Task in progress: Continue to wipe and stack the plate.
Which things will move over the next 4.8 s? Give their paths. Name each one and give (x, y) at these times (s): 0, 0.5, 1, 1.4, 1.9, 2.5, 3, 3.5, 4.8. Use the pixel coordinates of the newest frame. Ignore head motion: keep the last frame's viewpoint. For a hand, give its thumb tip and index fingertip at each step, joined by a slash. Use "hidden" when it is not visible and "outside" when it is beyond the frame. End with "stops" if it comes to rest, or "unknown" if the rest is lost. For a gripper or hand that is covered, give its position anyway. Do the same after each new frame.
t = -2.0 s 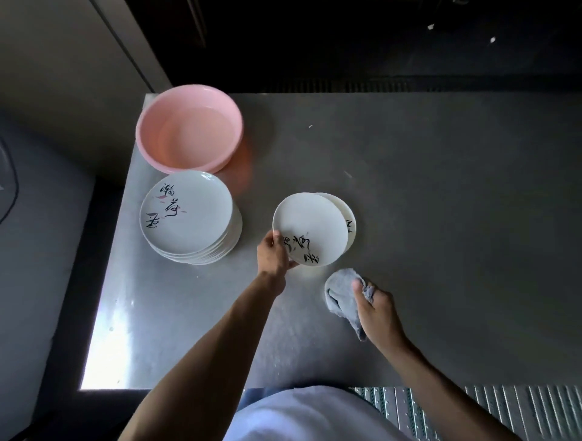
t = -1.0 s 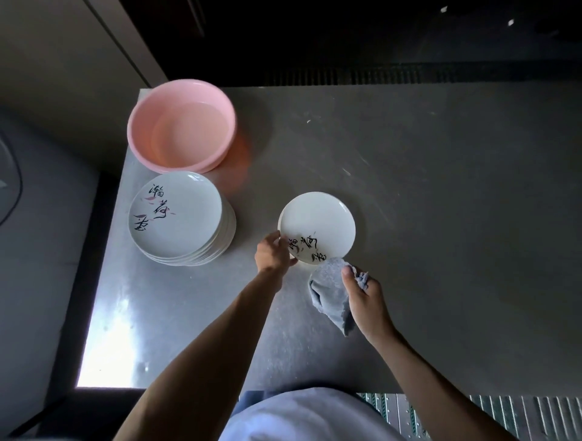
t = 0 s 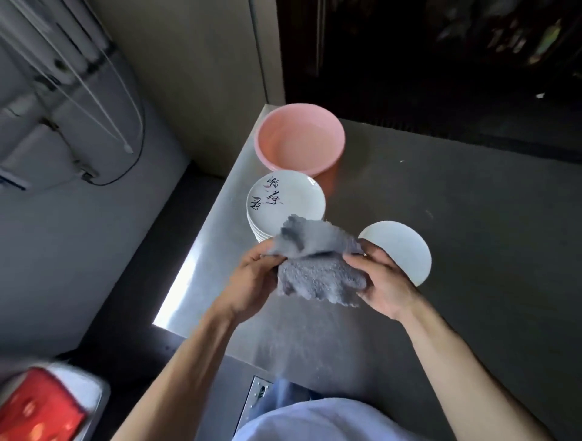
gray cloth: (316, 260) (298, 277) (304, 275) (295, 272) (306, 278) (307, 268) (297, 265) (298, 253) (326, 202)
left hand: (291, 261)/(301, 246) (266, 262)/(270, 247) (274, 258)/(282, 266) (287, 283)/(294, 261) (290, 246)/(300, 246) (286, 267)/(266, 225) (278, 267)/(282, 240) (275, 222)/(279, 229) (231, 192)/(251, 200)
right hand: (343, 260)/(340, 245) (336, 267)/(338, 275) (322, 252)/(314, 244) (316, 263)/(312, 226) (314, 293)/(301, 278) (318, 237)/(318, 229) (306, 259)/(303, 252) (322, 213)/(289, 226) (324, 199)/(318, 211)

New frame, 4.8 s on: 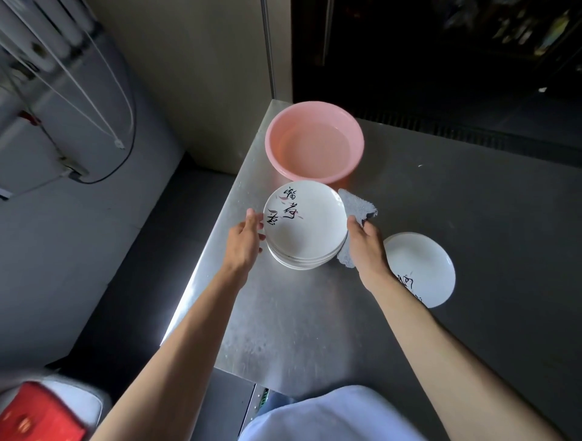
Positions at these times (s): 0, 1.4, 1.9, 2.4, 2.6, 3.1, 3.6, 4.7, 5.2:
gray cloth: (355, 220) (405, 334) (410, 348) (379, 365) (395, 351) (375, 331) (370, 336) (372, 333) (361, 326)
white plate with black calligraphy: (306, 219) (404, 356) (390, 356) (386, 351) (387, 353) (389, 355) (389, 357) (385, 358) (379, 353)
left hand: (248, 208)/(268, 215) (370, 326)/(385, 319) (359, 332)/(372, 326) (350, 331)/(363, 321) (353, 331)/(367, 322) (356, 340)/(367, 329) (358, 351)/(353, 349) (360, 357)/(366, 343) (355, 349)/(348, 339)
right hand: (352, 218)/(345, 230) (380, 354)/(379, 327) (391, 353)/(391, 331) (373, 375)/(375, 348) (372, 348)/(370, 328) (363, 339)/(360, 317) (361, 349)/(356, 332) (364, 348)/(366, 332) (357, 343)/(351, 327)

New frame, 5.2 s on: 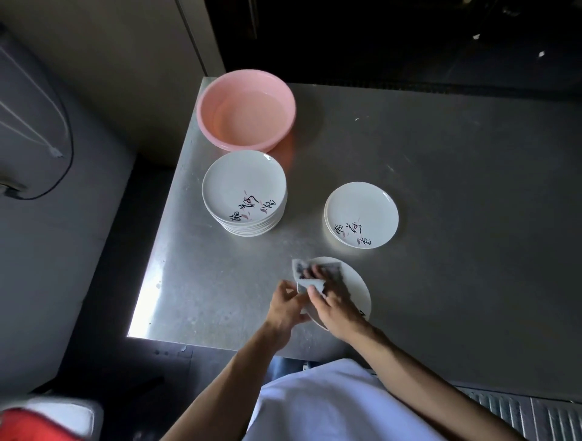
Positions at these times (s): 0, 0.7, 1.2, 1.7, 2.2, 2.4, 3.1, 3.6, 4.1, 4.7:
gray cloth: (315, 275) (329, 272) (319, 271) (322, 276) (326, 274) (316, 277) (309, 283) (332, 253) (368, 277) (329, 269)
white plate with black calligraphy: (334, 295) (331, 295) (327, 295) (328, 297) (326, 298) (325, 298) (323, 298) (321, 282) (320, 276) (320, 290)
left hand: (312, 295)/(306, 289) (302, 298)/(299, 288) (302, 293)/(297, 291) (303, 304)/(310, 285) (304, 304)/(309, 287) (301, 307)/(310, 290) (298, 306)/(308, 290) (331, 300)/(327, 273) (286, 272)/(292, 272) (297, 279)/(313, 280)
right hand: (311, 289)/(307, 279) (318, 280)/(320, 271) (310, 281)/(315, 267) (314, 284)/(316, 273) (316, 282)/(317, 274) (310, 286)/(311, 275) (304, 298)/(303, 281) (310, 256)/(317, 261) (347, 264)/(347, 265) (320, 272)/(315, 261)

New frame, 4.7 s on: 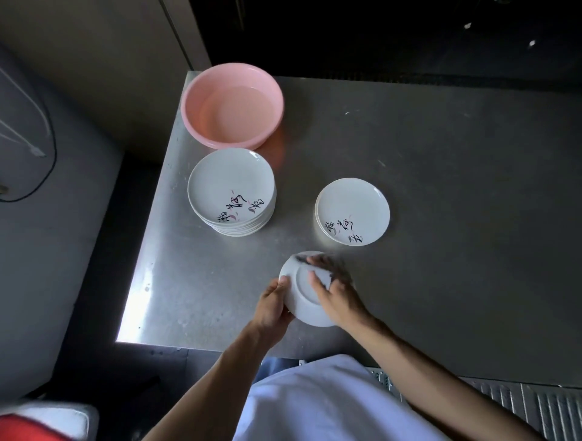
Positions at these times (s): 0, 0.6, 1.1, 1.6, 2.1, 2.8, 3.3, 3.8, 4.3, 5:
gray cloth: (320, 268) (306, 269) (300, 262) (329, 255) (327, 264) (328, 266) (318, 265) (295, 276) (328, 264) (320, 265)
white plate with black calligraphy: (312, 289) (317, 282) (323, 282) (314, 286) (312, 297) (309, 300) (302, 287) (315, 297) (312, 297) (308, 299)
left hand: (288, 279)/(305, 279) (287, 273)/(303, 270) (300, 281)/(310, 276) (297, 282)/(302, 280) (293, 287)/(298, 280) (292, 292)/(299, 283) (289, 288)/(294, 275) (295, 293)/(299, 286) (296, 288)/(301, 278) (295, 287)/(301, 277)
right hand: (310, 272)/(305, 261) (305, 282)/(296, 262) (298, 274)/(281, 259) (328, 258)/(317, 240) (323, 269)/(321, 246) (320, 273)/(320, 253) (315, 272)/(316, 250) (292, 291)/(280, 272) (318, 272)/(323, 254) (318, 273)/(320, 255)

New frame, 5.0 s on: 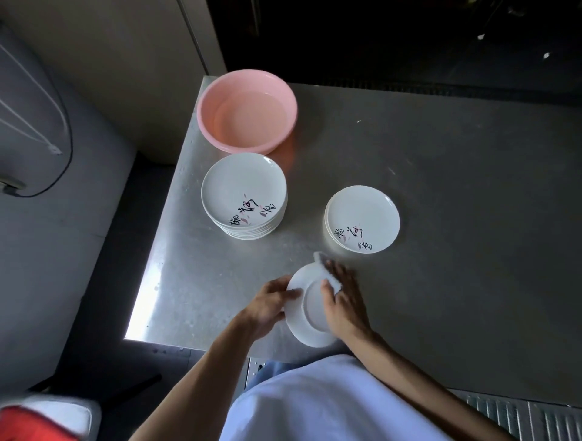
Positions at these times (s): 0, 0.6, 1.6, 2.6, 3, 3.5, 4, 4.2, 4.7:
gray cloth: (328, 272) (310, 277) (334, 277) (376, 261) (326, 277) (352, 254) (369, 272) stops
white plate with black calligraphy: (316, 305) (321, 300) (313, 294) (324, 288) (331, 272) (353, 252) (360, 218) stops
left hand: (303, 293)/(309, 283) (303, 293)/(310, 287) (300, 284)/(305, 275) (286, 277)/(296, 269) (296, 266)/(308, 258) (318, 239)/(329, 232) (330, 209)/(337, 202) (330, 208)/(341, 201) (322, 225)/(334, 226)
right hand: (326, 280)/(329, 261) (305, 287)/(299, 264) (333, 282)/(333, 265) (383, 256)/(372, 257) (315, 293)/(302, 278) (342, 260)/(329, 246) (378, 260)/(391, 284) (378, 260)/(391, 285) (379, 252)/(371, 266)

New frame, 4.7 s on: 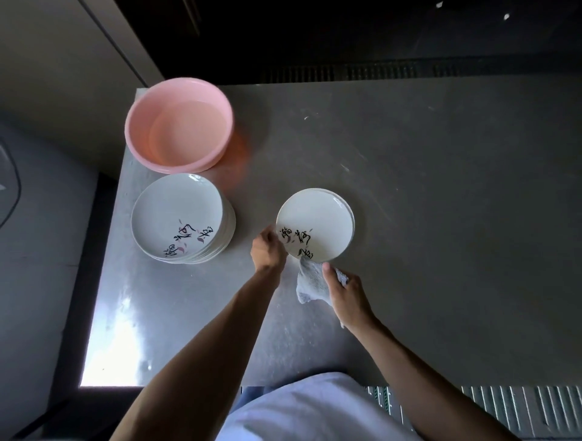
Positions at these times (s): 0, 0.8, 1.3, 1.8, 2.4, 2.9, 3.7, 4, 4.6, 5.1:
gray cloth: (316, 283) (233, 216) (213, 218) (227, 225) (285, 239) (286, 328) (309, 297) (304, 294) (265, 297) (280, 295)
white plate with black calligraphy: (177, 216) (184, 219) (179, 217) (188, 216) (282, 255) (294, 310) (289, 308) (287, 310) (288, 307) (293, 316)
left hand: (273, 238)/(286, 237) (129, 204)/(144, 192) (90, 220)/(133, 228) (123, 219)/(132, 225) (233, 247)/(247, 231) (251, 308)/(266, 296) (249, 309)/(258, 292) (251, 309)/(259, 294) (254, 320)/(250, 320) (262, 338)/(269, 314)
right hand: (325, 263)/(321, 278) (231, 190)/(245, 195) (209, 199)/(213, 205) (218, 193)/(240, 202) (287, 238)/(281, 220) (269, 352)/(268, 324) (285, 300)/(292, 284) (280, 302)/(288, 282) (261, 308)/(256, 286) (270, 310)/(268, 290)

